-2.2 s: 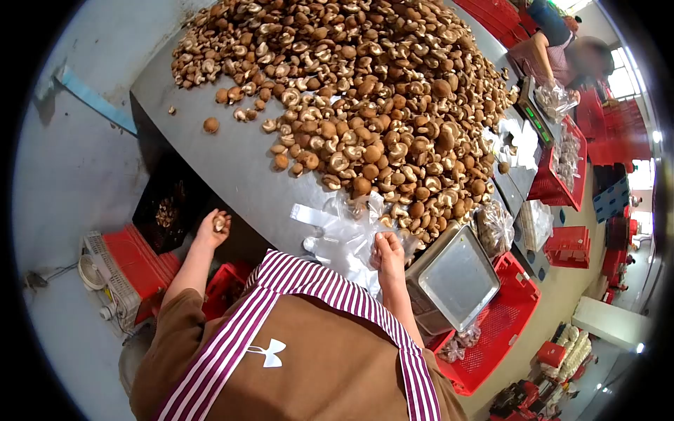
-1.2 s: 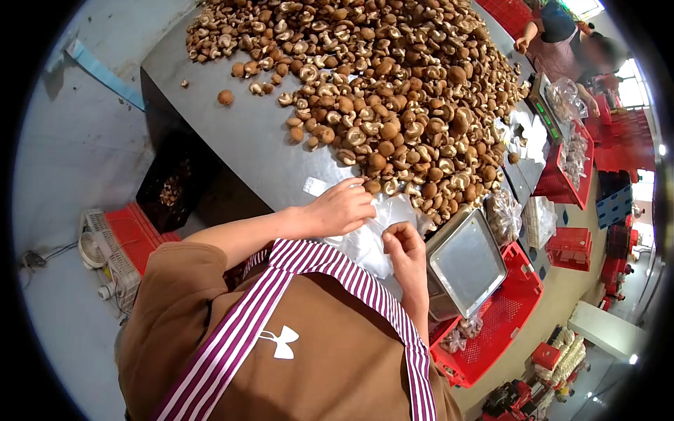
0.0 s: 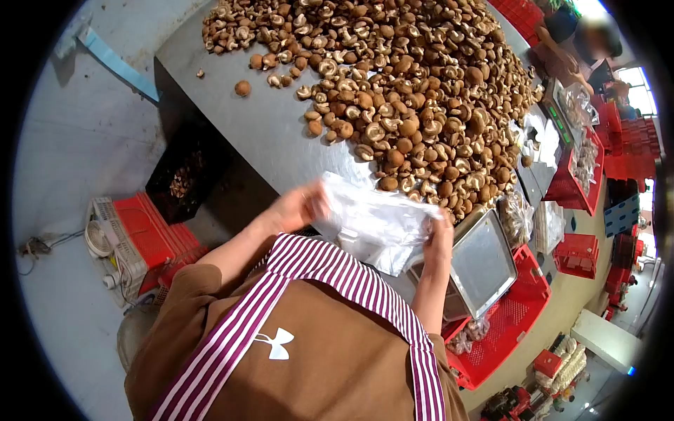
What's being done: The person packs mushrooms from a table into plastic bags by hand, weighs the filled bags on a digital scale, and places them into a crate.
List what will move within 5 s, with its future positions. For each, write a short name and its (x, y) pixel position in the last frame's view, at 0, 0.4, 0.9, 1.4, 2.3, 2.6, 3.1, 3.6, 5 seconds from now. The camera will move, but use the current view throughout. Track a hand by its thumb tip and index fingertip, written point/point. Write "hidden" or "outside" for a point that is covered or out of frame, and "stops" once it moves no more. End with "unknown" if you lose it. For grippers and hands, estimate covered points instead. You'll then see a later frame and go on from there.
clear plastic bag for mushrooms: (374, 221) (339, 185) (372, 152) (412, 155) (414, 176) (409, 180) (413, 184) (533, 267) (500, 280)
left hand: (319, 179)/(323, 191) (282, 169)/(300, 170) (368, 95)/(365, 103) (391, 109)/(387, 119) (378, 176)/(395, 158) (353, 165)/(385, 157) (362, 144)/(376, 135) (493, 237)/(523, 224) (503, 260)/(510, 251)
right hand: (434, 206)/(430, 208) (393, 186)/(385, 181) (403, 165)/(397, 168) (455, 166)/(442, 166) (434, 187)/(428, 176) (442, 202)/(441, 185) (448, 207)/(449, 190) (543, 302)/(553, 286) (530, 327)/(537, 322)

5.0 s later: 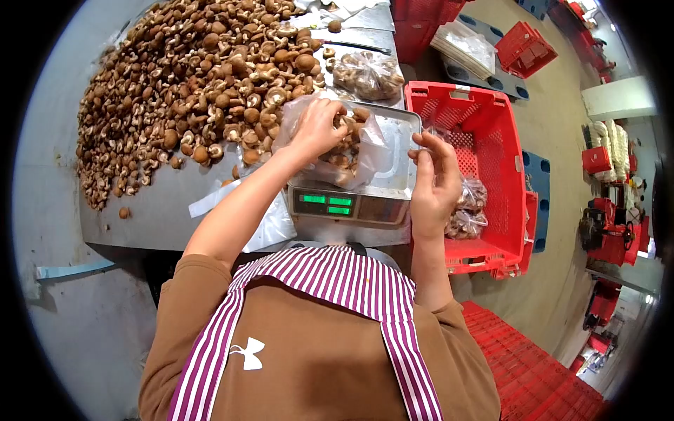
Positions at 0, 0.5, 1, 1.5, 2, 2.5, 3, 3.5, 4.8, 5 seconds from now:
clear plastic bag for mushrooms: (339, 147) (321, 146) (321, 146) (321, 146) (321, 146) (321, 146) (321, 146) (321, 146) (319, 161) (324, 161)
left hand: (343, 124)/(340, 109) (331, 147)/(330, 126) (330, 148)/(336, 126) (334, 151)/(350, 120) (351, 156)/(361, 134) (336, 140)/(339, 114) (328, 145)/(335, 133) (302, 139)/(281, 108) (248, 128)/(258, 129) (253, 135)/(245, 126)
right hand: (422, 154)/(423, 138) (337, 145)/(341, 131) (359, 137)/(358, 136) (361, 126)/(359, 126) (369, 127)/(368, 127) (384, 218)/(381, 213) (389, 231)/(389, 228) (359, 175)/(390, 143) (388, 143)/(380, 136) (385, 151)/(380, 142)

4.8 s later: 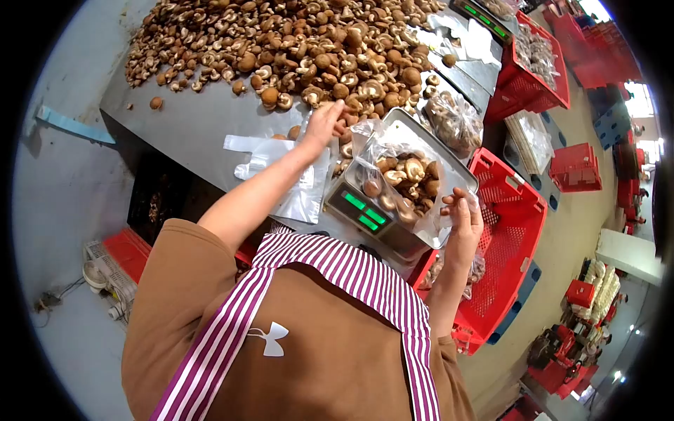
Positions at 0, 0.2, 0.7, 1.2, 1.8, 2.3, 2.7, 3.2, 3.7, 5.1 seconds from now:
clear plastic bag for mushrooms: (401, 181) (408, 184) (410, 185) (413, 183) (421, 190) (411, 188) (410, 186) (419, 191) (414, 189) (443, 205)
small brown mushroom: hidden hidden (328, 111) (386, 140) hidden hidden hidden hidden hidden hidden
left hand: (343, 105)/(347, 110) (335, 111)/(332, 98) (331, 115)/(330, 104) (401, 140)/(403, 136) (425, 178)/(423, 170) (369, 89)/(378, 70) (394, 154)/(370, 132) (374, 126)/(376, 127) (281, 204)/(278, 188) (441, 197)/(439, 198)
right hand: (462, 201)/(457, 190) (458, 207)/(456, 195) (454, 211)/(453, 203) (449, 207)/(449, 204) (451, 212)/(448, 210) (453, 210)/(457, 205) (442, 210)/(452, 205) (481, 213)/(473, 208) (464, 215)/(462, 209) (457, 196)/(452, 185)

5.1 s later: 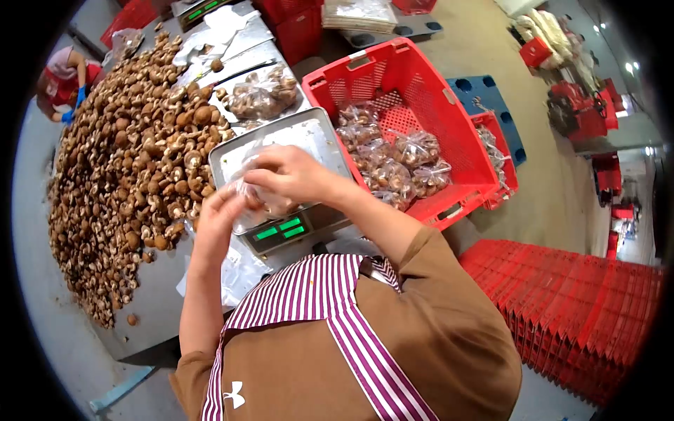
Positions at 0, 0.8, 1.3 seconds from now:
clear plastic bag for mushrooms: (263, 189) (236, 186) (236, 170)
left hand: (243, 196)/(253, 191) (246, 201)/(253, 204) (267, 175)/(272, 151)
right hand: (251, 178)/(249, 171) (247, 168)/(240, 173) (276, 194)/(271, 171)

